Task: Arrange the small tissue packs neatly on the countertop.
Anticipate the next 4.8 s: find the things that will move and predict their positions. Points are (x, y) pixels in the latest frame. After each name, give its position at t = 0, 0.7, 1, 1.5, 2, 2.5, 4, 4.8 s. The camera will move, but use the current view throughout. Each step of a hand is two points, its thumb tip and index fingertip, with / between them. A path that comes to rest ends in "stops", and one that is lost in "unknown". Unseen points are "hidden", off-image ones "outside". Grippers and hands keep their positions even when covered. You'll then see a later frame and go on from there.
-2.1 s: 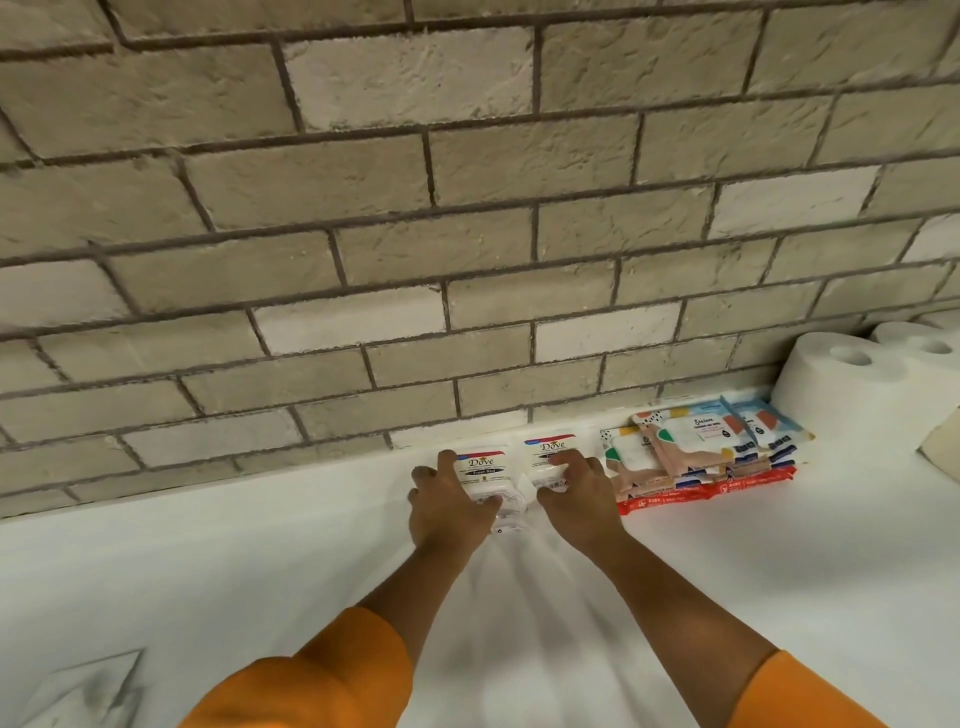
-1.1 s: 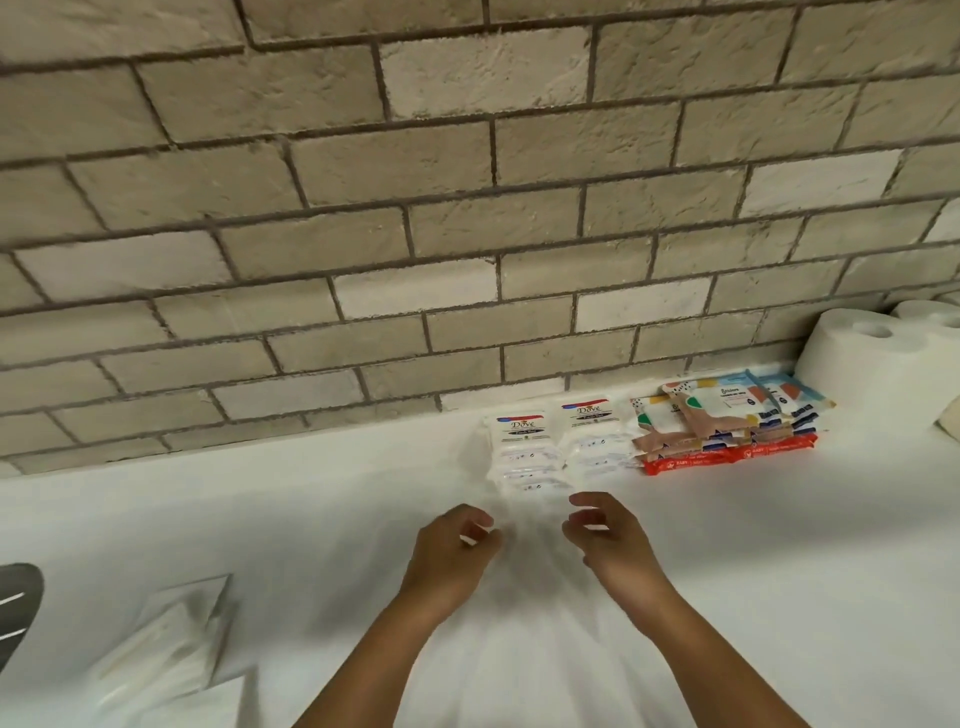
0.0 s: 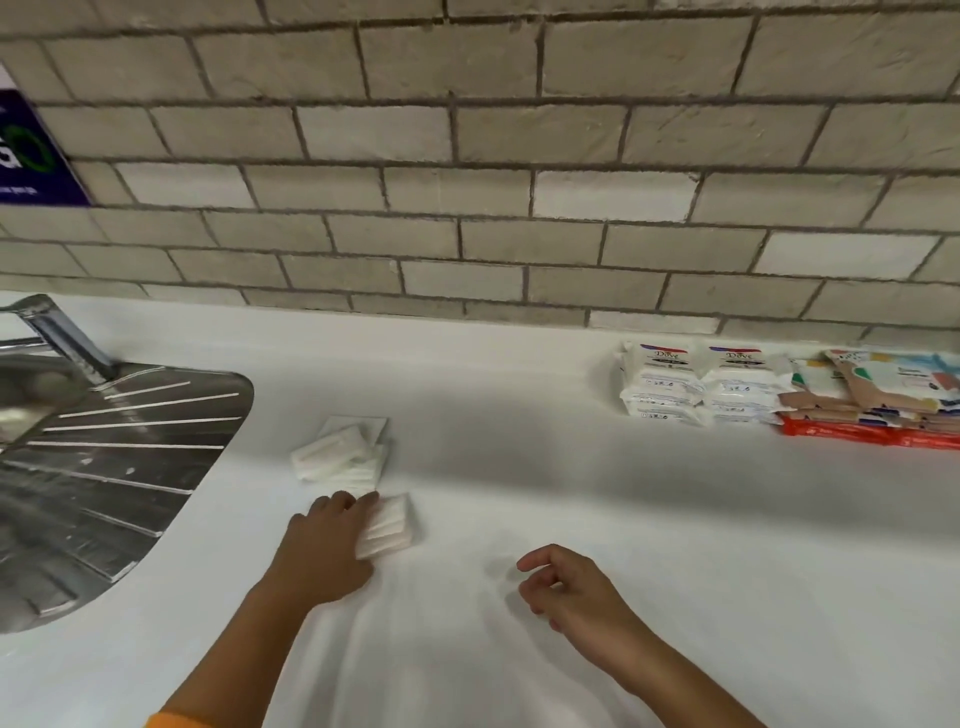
small white tissue pack in clear wrap: (384, 525) (517, 581) (564, 577) (657, 582) (749, 634) (611, 611) (424, 501) (457, 500)
left hand: (368, 570)/(371, 507) (498, 551)/(524, 559) (537, 561)/(552, 551) (589, 536)/(639, 538) (751, 632)/(664, 571) (625, 624)/(584, 588) (423, 496)/(436, 492) (487, 572)/(497, 456)
right hand: (527, 595)/(518, 580) (530, 576)/(538, 557) (568, 602)/(589, 531) (655, 585)/(647, 557) (711, 604)/(658, 586) (646, 581)/(624, 587) (457, 512)/(462, 488) (460, 501)/(458, 469)

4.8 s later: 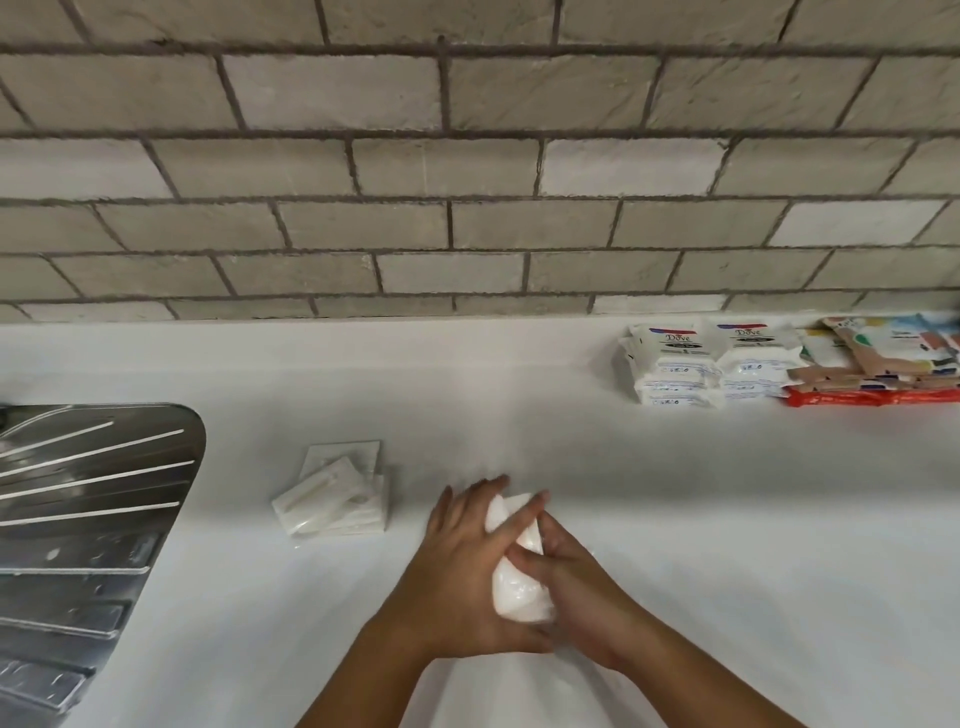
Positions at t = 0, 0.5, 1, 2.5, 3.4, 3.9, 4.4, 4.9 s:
small white tissue pack in clear wrap: (518, 558) (531, 548) (548, 452) (606, 371) (610, 385) stops
small white tissue pack in clear wrap: hidden hidden (603, 601) (603, 601) (603, 601) (607, 629) (588, 700) outside
small white tissue pack in clear wrap: (319, 498) (319, 498) (319, 498) (319, 498) (319, 498) (319, 498) (337, 482) (409, 576)
left hand: (562, 634)/(546, 491) (545, 594)/(541, 514) (528, 465)/(513, 436) (584, 398)/(594, 402) (552, 507)/(564, 503) (437, 604)/(455, 595) (328, 514)/(311, 477) (403, 599)/(396, 577)
right hand: (507, 547)/(495, 507) (516, 566)/(493, 536) (558, 476)/(554, 467) (622, 414)/(626, 390) (632, 545)/(629, 507) (601, 597)/(598, 578) (558, 603)/(549, 585) (527, 621)/(521, 600)

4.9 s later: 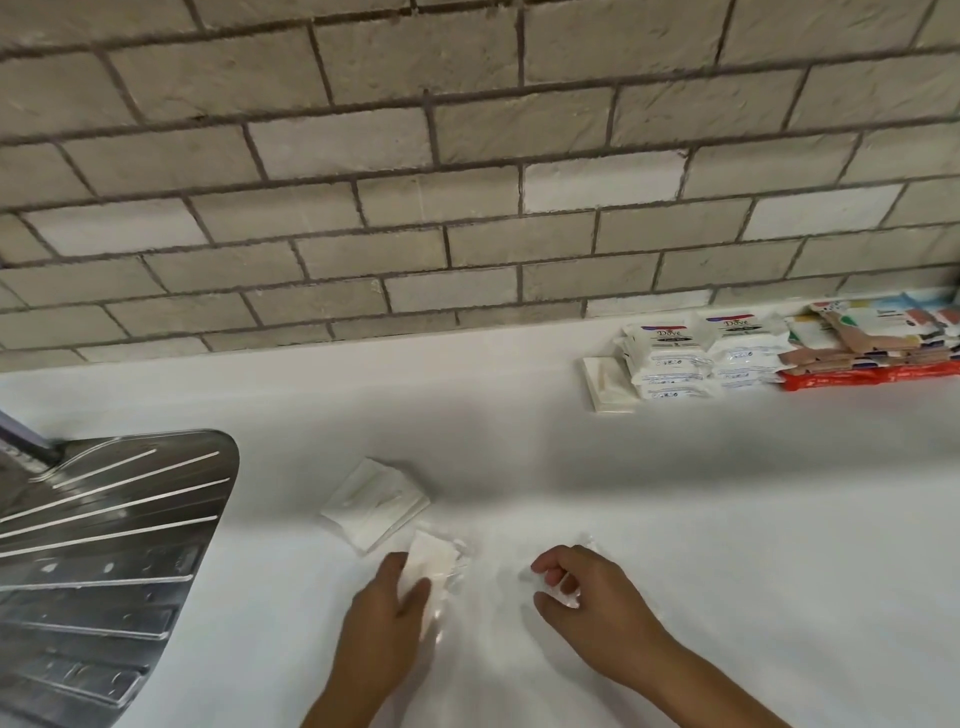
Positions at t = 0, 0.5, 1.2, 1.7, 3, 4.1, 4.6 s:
small white tissue pack in clear wrap: (429, 567) (515, 585) (533, 581) (524, 590) (528, 581) stops
small white tissue pack in clear wrap: (374, 503) (374, 503) (394, 512) (406, 550) (420, 552) (422, 559) (430, 554)
left hand: (424, 586)/(417, 567) (417, 528)/(436, 534) (377, 515)/(353, 505) (386, 557)/(361, 543) (412, 563)/(377, 530) (382, 560)/(386, 543) (378, 553)/(392, 554)
right hand: (538, 596)/(532, 577) (527, 583)/(519, 571) (542, 575)/(545, 578) (526, 585)/(528, 581) (526, 605)/(518, 567) stops

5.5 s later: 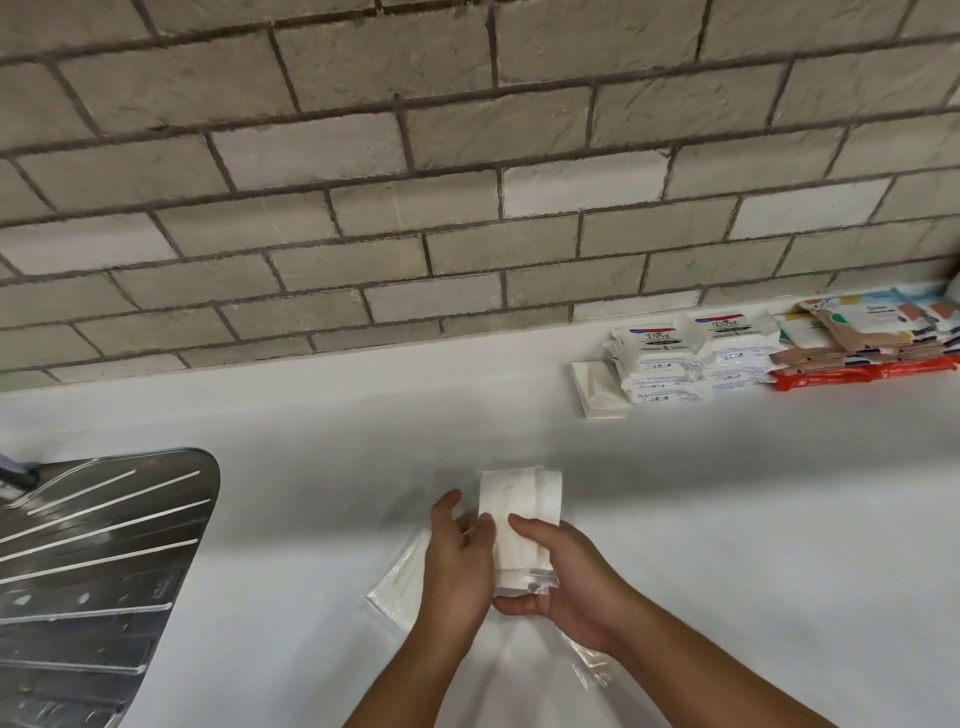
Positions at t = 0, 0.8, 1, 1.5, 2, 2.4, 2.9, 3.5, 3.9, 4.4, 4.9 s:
small white tissue pack in clear wrap: (518, 522) (527, 472) (537, 456) (551, 432) (552, 433) (545, 434) (549, 427) (543, 404) (553, 388) (555, 387) (552, 396)
left hand: (489, 520)/(476, 490) (520, 502)/(515, 446) (537, 485)/(519, 422) (528, 432)/(526, 402) (521, 424)/(538, 431) (517, 430)/(525, 424) (523, 424)/(524, 412) (533, 431)/(528, 416) (540, 407)/(524, 400) (543, 402)/(525, 396) (525, 421)/(525, 423)
right hand: (510, 522)/(486, 527) (543, 474)/(533, 461) (544, 457)/(536, 442) (583, 417)/(581, 416) (579, 413)/(571, 412) (582, 409)/(559, 418) (574, 416)/(573, 437) (583, 428)/(579, 411) (597, 434)/(592, 404) (597, 426)/(593, 409) (597, 454)/(588, 430)

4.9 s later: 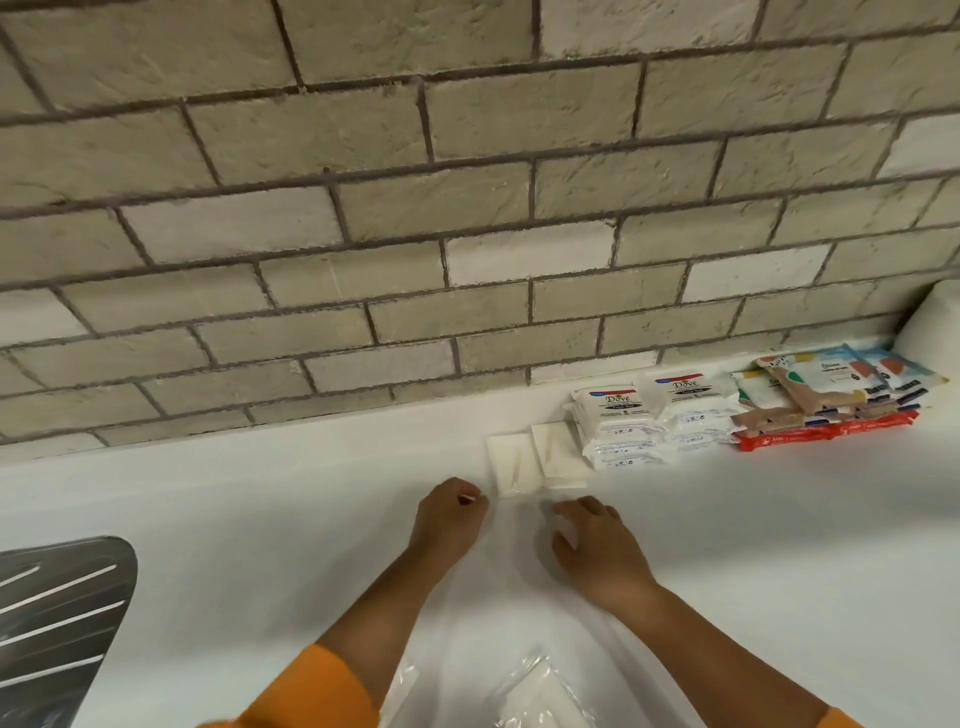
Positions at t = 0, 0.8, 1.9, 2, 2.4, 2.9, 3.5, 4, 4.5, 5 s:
small white tissue pack in clear wrap: (542, 698) outside outside (531, 726) (570, 700) (546, 681) (546, 461) (556, 449) stops
small white tissue pack in clear wrap: (399, 691) (375, 685) (368, 678) (369, 675) (349, 683) (333, 657) (481, 472) (514, 456) (514, 452) (513, 460)
left hand: (480, 500)/(480, 501) (388, 716)/(328, 659) outside/(332, 706) outside/(336, 712) (350, 696)/(341, 724) (331, 695)/(343, 673) (486, 499)/(471, 485) (514, 478)/(488, 456) (527, 471)/(496, 446) (510, 531)/(516, 521)
right hand: (557, 535)/(548, 505) outside/(553, 675) (547, 713)/(563, 724) (550, 706)/(562, 711) (570, 690)/(559, 675) (553, 662)/(541, 654) (552, 489)/(563, 468) (562, 472)/(578, 474) (580, 472)/(594, 478) (561, 561)/(566, 550)

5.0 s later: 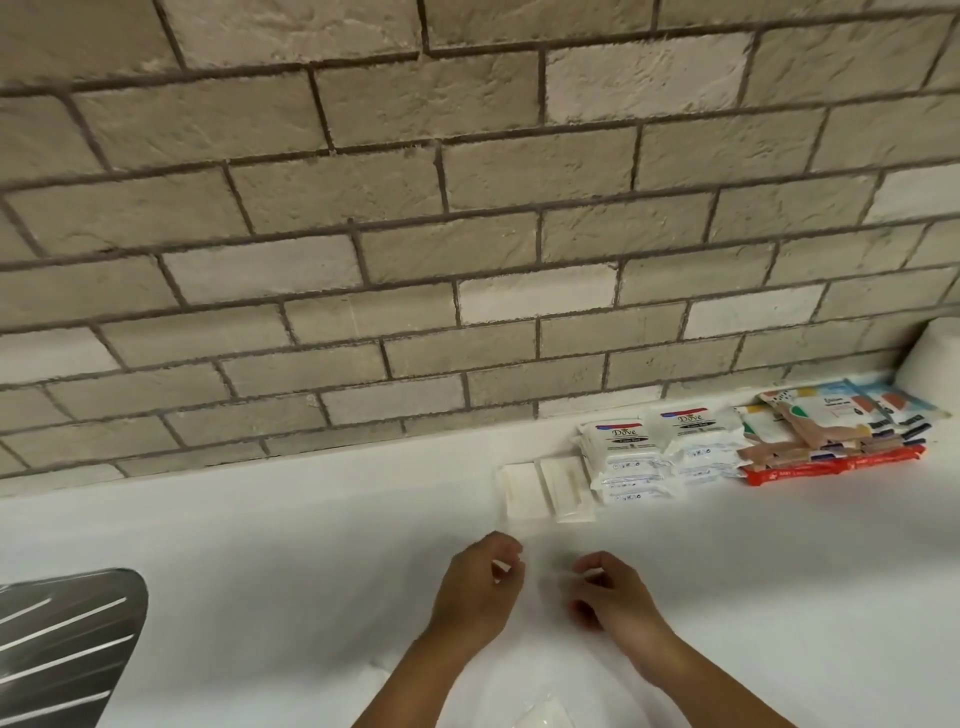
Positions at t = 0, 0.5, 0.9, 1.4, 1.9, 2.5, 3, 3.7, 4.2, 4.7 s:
small white tissue pack in clear wrap: (543, 714) outside outside (550, 713) (547, 693) (552, 593) (563, 483) (563, 492) stops
small white tissue pack in clear wrap: hidden hidden outside outside outside (433, 652) (492, 506) (526, 485) (531, 482) (530, 477)
left hand: (520, 566)/(525, 555) (422, 710)/(419, 700) outside outside outside (433, 677)/(426, 673) (490, 532)/(477, 528) (522, 506)/(499, 501) (532, 491)/(490, 493) (534, 495)/(516, 497)
right hand: (571, 597)/(576, 585) outside/(558, 692) outside outside outside (577, 627)/(585, 627) (580, 505)/(588, 506) (594, 512)/(609, 512) (588, 501)/(597, 529) (577, 492)/(581, 518)

